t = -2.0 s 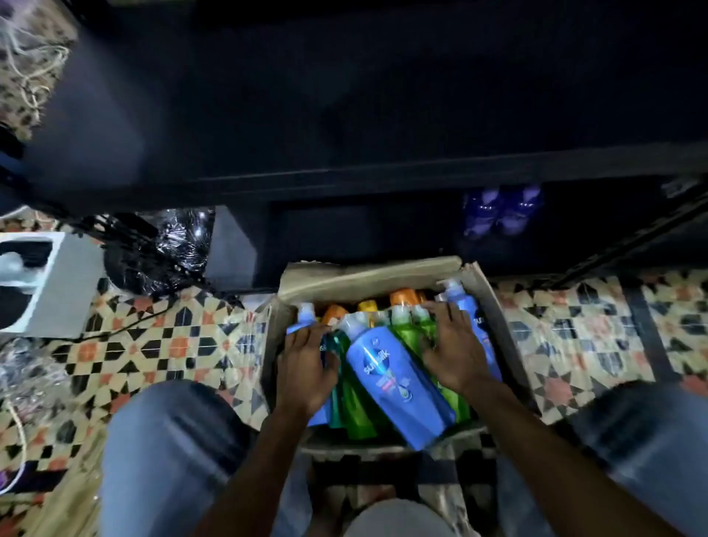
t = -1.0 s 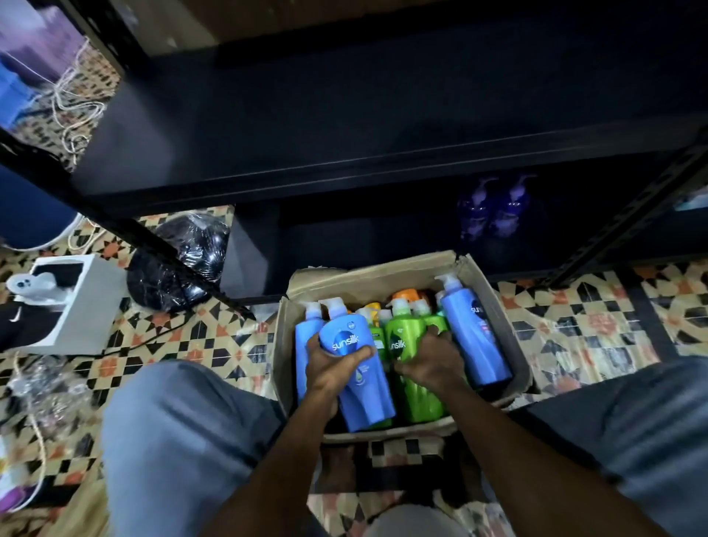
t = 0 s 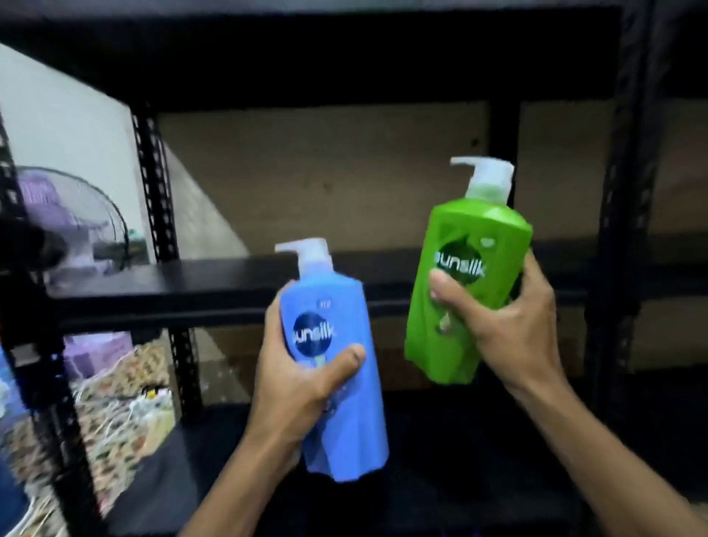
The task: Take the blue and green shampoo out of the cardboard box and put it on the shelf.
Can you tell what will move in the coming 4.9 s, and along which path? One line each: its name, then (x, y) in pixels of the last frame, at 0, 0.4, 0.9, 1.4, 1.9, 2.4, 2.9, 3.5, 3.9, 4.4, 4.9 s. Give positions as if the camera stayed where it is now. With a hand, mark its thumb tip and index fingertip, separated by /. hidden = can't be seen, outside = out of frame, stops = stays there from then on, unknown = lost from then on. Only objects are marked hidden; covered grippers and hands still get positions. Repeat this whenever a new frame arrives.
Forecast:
blue Sunsilk pump bottle: (334, 371) (345, 208) (355, 213) (358, 214) (358, 214) (353, 215) (353, 213) (354, 208) (362, 214) stops
lime green Sunsilk pump bottle: (465, 288) (459, 195) (452, 209) (475, 207) (479, 206) (482, 198) stops
left hand: (360, 358)/(312, 298) (377, 199)/(315, 141) (379, 212)/(338, 187) (382, 236)/(343, 216) (384, 237)/(345, 220) (379, 239)/(348, 235) (374, 246)/(344, 243) (377, 248)/(343, 238) (350, 381)/(337, 339) outside outside
right hand: (433, 279)/(470, 256) (430, 173)/(475, 162) (421, 216)/(473, 186) (453, 212)/(482, 210) (463, 210)/(496, 211) (440, 257)/(442, 251) (435, 255)/(437, 258) (444, 233)/(441, 237) (446, 358)/(440, 332) outside outside

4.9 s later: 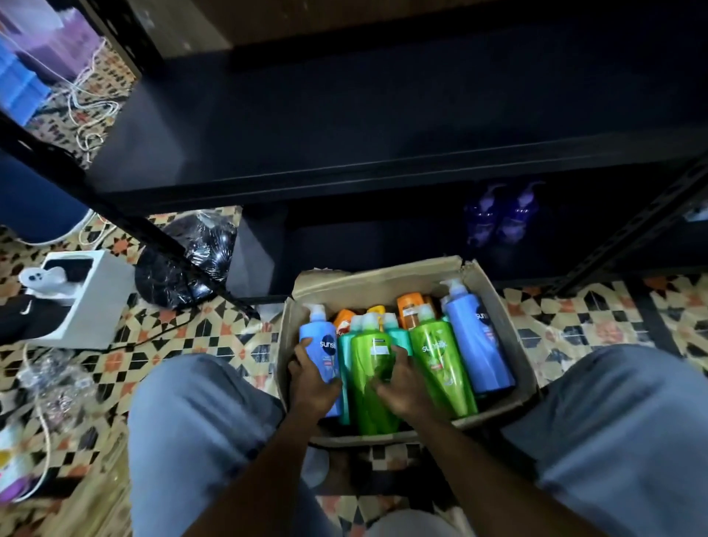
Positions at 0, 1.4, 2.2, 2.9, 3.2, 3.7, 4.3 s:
blue Sunsilk pump bottle: (321, 363) (322, 329) hidden hidden hidden hidden hidden
lime green Sunsilk pump bottle: (374, 379) (401, 325) hidden hidden hidden hidden hidden
left hand: (340, 384)/(310, 348) (351, 326)/(323, 301) unknown
right hand: (369, 378)/(391, 350) (392, 310)/(389, 304) unknown

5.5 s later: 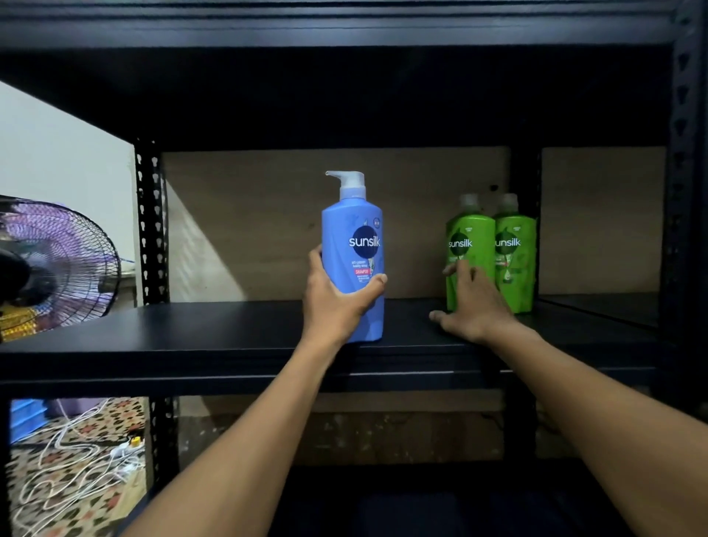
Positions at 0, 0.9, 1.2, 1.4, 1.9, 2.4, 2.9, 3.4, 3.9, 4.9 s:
blue Sunsilk pump bottle: (354, 268) (324, 263) (324, 261) (324, 261) (332, 259) (321, 270) stops
left hand: (382, 281)/(340, 254) (347, 278)/(308, 273) (347, 300)/(307, 280) (351, 299)/(306, 279) (351, 287)/(295, 260) (349, 258)/(290, 220) outside outside outside outside
right hand: (429, 316)/(447, 278) (405, 317)/(401, 322) (415, 302)/(422, 314) (417, 305)/(424, 315) (412, 306)/(419, 316) (411, 299)/(414, 296) outside outside outside outside

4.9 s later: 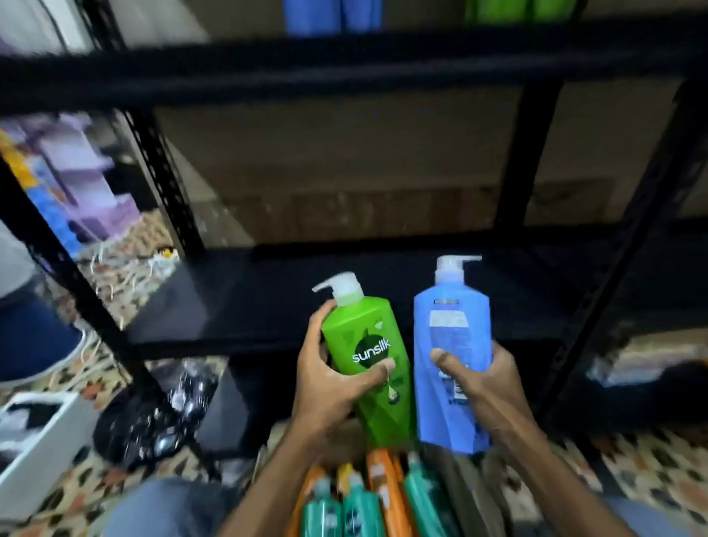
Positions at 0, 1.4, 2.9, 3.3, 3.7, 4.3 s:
lime green Sunsilk pump bottle: (371, 365) outside outside outside outside outside
blue Sunsilk pump bottle: (454, 365) outside outside outside outside outside
left hand: (392, 367)/(343, 303) outside outside outside outside outside/(376, 21)
right hand: (432, 361)/(444, 351) outside outside outside outside outside

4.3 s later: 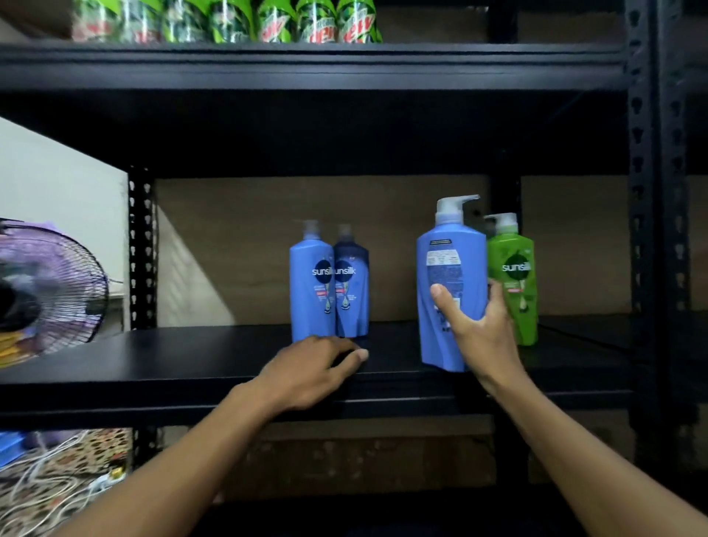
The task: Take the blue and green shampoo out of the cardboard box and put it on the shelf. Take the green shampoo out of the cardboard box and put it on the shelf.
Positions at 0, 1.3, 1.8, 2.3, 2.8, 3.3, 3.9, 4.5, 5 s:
blue Sunsilk pump bottle: (452, 295) (363, 292) stops
teal green Sunsilk pump bottle: hidden hidden hidden outside outside outside outside outside (58, 355)
teal green Sunsilk pump bottle: hidden hidden hidden outside outside outside outside outside (278, 381)
left hand: (368, 350)/(361, 358) (298, 349)/(305, 343) (278, 407)/(281, 367) outside outside outside outside outside (91, 319)/(41, 260)
right hand: (435, 288)/(465, 281) (358, 289)/(381, 293) (348, 386)/(369, 328) outside outside outside outside outside (242, 361)/(283, 334)

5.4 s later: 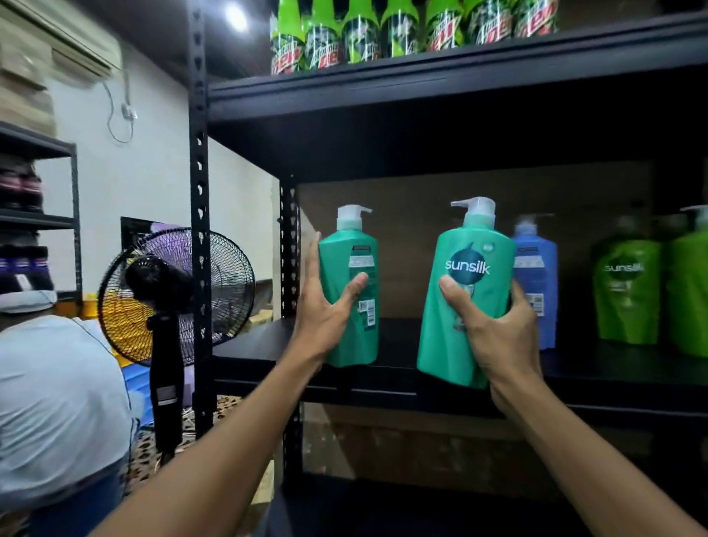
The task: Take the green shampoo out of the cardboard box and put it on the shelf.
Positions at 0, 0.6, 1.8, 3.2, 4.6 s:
teal green Sunsilk pump bottle: (348, 296) (333, 291) (334, 288) (336, 288) hidden
teal green Sunsilk pump bottle: (467, 304) (401, 297) (383, 287) (381, 288) hidden
left hand: (368, 271)/(319, 229) (352, 310)/(320, 289) (342, 332)/(314, 301) (344, 327)/(306, 287) outside
right hand: (442, 282)/(469, 277) (373, 296)/(411, 275) (369, 323)/(401, 301) (369, 325)/(423, 293) outside

